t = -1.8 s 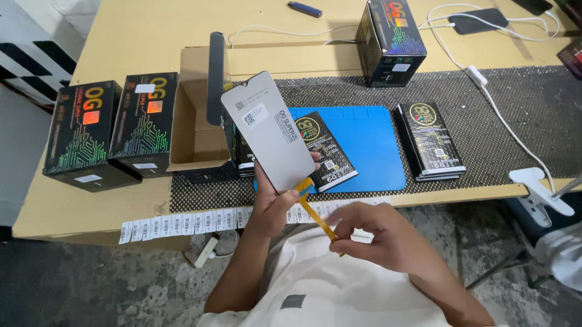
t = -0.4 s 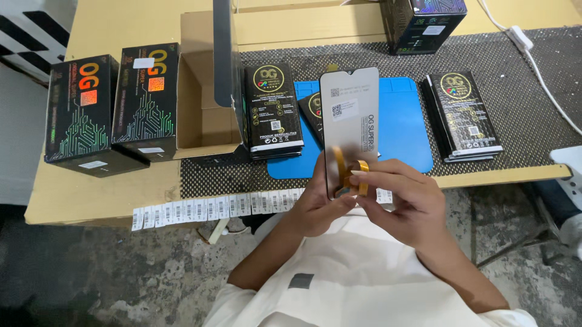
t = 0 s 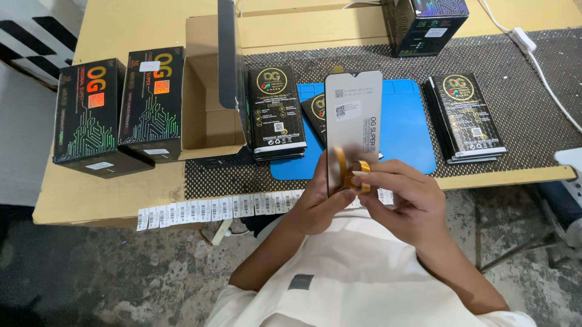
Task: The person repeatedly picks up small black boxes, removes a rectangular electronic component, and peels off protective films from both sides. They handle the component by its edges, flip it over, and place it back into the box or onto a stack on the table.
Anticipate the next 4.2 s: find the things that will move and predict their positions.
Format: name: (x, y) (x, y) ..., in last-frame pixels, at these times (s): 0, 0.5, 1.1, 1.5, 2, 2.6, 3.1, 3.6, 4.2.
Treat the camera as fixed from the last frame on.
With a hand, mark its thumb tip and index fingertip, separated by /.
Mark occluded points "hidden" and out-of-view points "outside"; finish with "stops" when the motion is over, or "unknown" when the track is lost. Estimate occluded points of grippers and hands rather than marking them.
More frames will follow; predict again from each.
phone display panel with orange flex cable: (354, 132) (333, 118) (343, 120) (336, 124) (355, 156) (387, 177) (350, 141) (346, 129) (362, 129)
left hand: (355, 194)/(353, 143) (335, 169)/(328, 132) (354, 167)/(346, 129) (346, 179)/(332, 122) (351, 212)/(352, 137) (363, 237)/(362, 158) (343, 200)/(330, 136) (344, 191)/(325, 120) (360, 199)/(375, 190)
right hand: (359, 195)/(359, 176) (354, 188)/(366, 146) (344, 179)/(383, 132) (357, 185)/(357, 173) (371, 202)/(358, 185) (444, 148)/(381, 108) (390, 107)/(390, 65) (350, 124)/(361, 80) (360, 126)/(343, 89)

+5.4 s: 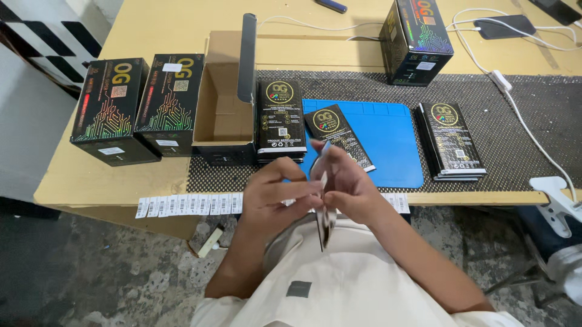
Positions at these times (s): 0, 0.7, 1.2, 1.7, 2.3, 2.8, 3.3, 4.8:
phone display panel with orange flex cable: (325, 198) (354, 149) (324, 115) (351, 124) (373, 128) (371, 118) (360, 118) (355, 161)
clear printed protective film: hidden hidden (324, 115) (351, 124) (362, 137) (344, 169) (363, 197) (364, 210)
left hand: (319, 199)/(322, 188) (331, 188)/(339, 198) (289, 164)/(282, 151) (309, 167)/(307, 151) (352, 176)/(347, 161) (331, 162)/(329, 143) (323, 167)/(320, 145) (304, 194)/(301, 146)
right hand: (323, 197)/(316, 141) (381, 139)/(366, 121) (389, 147)/(391, 120) (419, 130)/(418, 119) (367, 146)/(368, 144) (362, 209)/(358, 209) (425, 205)/(427, 201) (419, 208)/(414, 205)

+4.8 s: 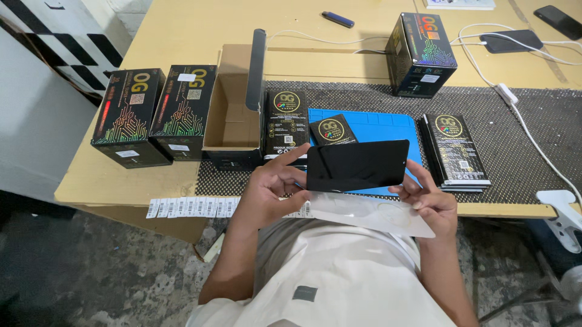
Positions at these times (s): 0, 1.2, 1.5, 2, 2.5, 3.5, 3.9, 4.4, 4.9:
phone display panel with orange flex cable: (357, 165) (371, 171) (371, 169) (366, 171) (365, 173) (367, 172) (365, 172) (359, 183) (352, 187)
clear printed protective film: (366, 213) (364, 219) (365, 216) (369, 217) (371, 214) (365, 176) (365, 172) (359, 184) (352, 187)
left hand: (307, 195)/(305, 149) (306, 189)/(307, 146) (304, 189)/(304, 144) (305, 191)/(306, 148) (307, 195)/(307, 151) (310, 191)/(310, 145) (309, 189)/(309, 143) (305, 190)/(313, 156) (301, 167)/(309, 166)
right hand: (421, 213)/(416, 210) (429, 228)/(426, 222) (428, 225)/(424, 220) (427, 224)/(423, 220) (424, 218)/(420, 216) (435, 201)/(430, 196) (431, 198)/(438, 184) (415, 201)/(422, 183) (408, 207)/(419, 188)

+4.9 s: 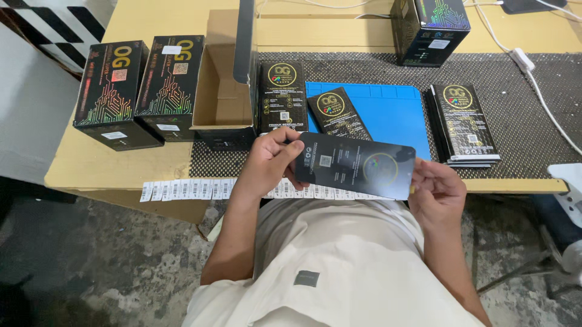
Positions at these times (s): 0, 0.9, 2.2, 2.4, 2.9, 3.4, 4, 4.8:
phone display panel with orange flex cable: (355, 165) (351, 168) (366, 164) (373, 165) (381, 156) (350, 75) (353, 69) (350, 57)
clear printed protective film: (355, 165) (351, 164) (374, 168) (380, 170) (381, 161) (350, 75) (353, 69) (350, 57)
left hand: (300, 145)/(308, 144) (299, 150)/(307, 149) (313, 146)/(312, 146) (317, 147)/(317, 144) (319, 139)/(318, 139) (309, 121)/(299, 106) (323, 138)/(302, 108) (343, 131)/(326, 105)
right hand: (412, 184)/(425, 165) (409, 178)/(410, 180) (444, 197)/(443, 201) (442, 206)/(452, 206) (449, 188)/(480, 187) (390, 196)/(374, 156) (401, 96)/(389, 48) (332, 145)/(330, 115)

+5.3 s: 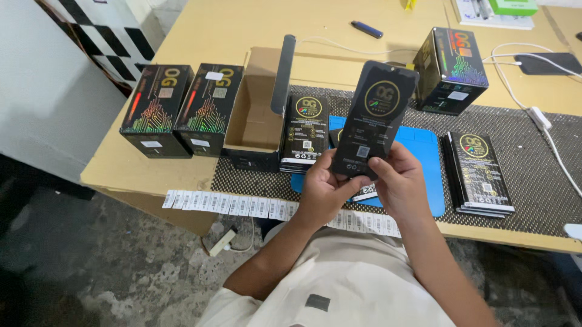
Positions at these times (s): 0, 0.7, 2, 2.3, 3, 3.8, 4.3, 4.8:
phone display panel with orange flex cable: (375, 120) (383, 132) (403, 138) (398, 143) (394, 144) (331, 156) (320, 156) (364, 177)
clear printed protective film: (375, 120) (383, 132) (403, 138) (398, 143) (394, 144) hidden hidden hidden
small white barcode sticker: hidden hidden hidden hidden hidden hidden (462, 223) (364, 196)
left hand: (368, 181)/(357, 154) (357, 188)/(353, 164) (369, 191)/(370, 170) (351, 179)/(361, 167) (359, 191)/(354, 148) (322, 219)/(346, 161) (316, 218)/(334, 164) (348, 237)/(372, 193)
right hand: (371, 159)/(373, 142) (385, 153)/(372, 180) (398, 166)/(394, 150) (390, 174)/(389, 160) (377, 173)/(379, 157) (437, 253)/(432, 247) (468, 239)/(456, 233) (358, 194)/(365, 192)

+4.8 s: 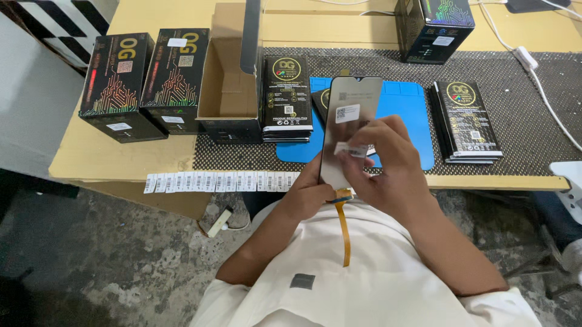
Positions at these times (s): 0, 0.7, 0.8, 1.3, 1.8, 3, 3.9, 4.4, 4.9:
phone display panel with orange flex cable: (350, 133) (344, 133) (349, 134) (328, 117) (386, 145) (473, 154) (508, 158) (498, 134) (412, 129)
clear printed protective film: hidden hidden hidden hidden (386, 145) (473, 154) (508, 158) (498, 134) (412, 129)
flat black OG sleeve box: (321, 107) (321, 107) (321, 107) (321, 107) (321, 107) (358, 133) (376, 145) (376, 164) (378, 150)
small white barcode sticker: (351, 150) (333, 144) (338, 142) (321, 123) hidden hidden hidden hidden hidden
left hand: (339, 197)/(360, 149) (334, 198)/(357, 158) (344, 193)/(358, 148) (324, 166)/(341, 122) (374, 192)/(374, 134) (333, 173)/(343, 183) (369, 178)/(365, 115) (360, 185)/(370, 145) (367, 184)/(361, 116)
right hand: (345, 148)/(351, 145) (346, 135)/(393, 93) (357, 126)/(420, 71) (371, 192)/(377, 184) (406, 203)/(386, 166) (452, 173)/(492, 149) (486, 177)/(537, 155) (478, 158)/(519, 126) (421, 150)/(418, 121)

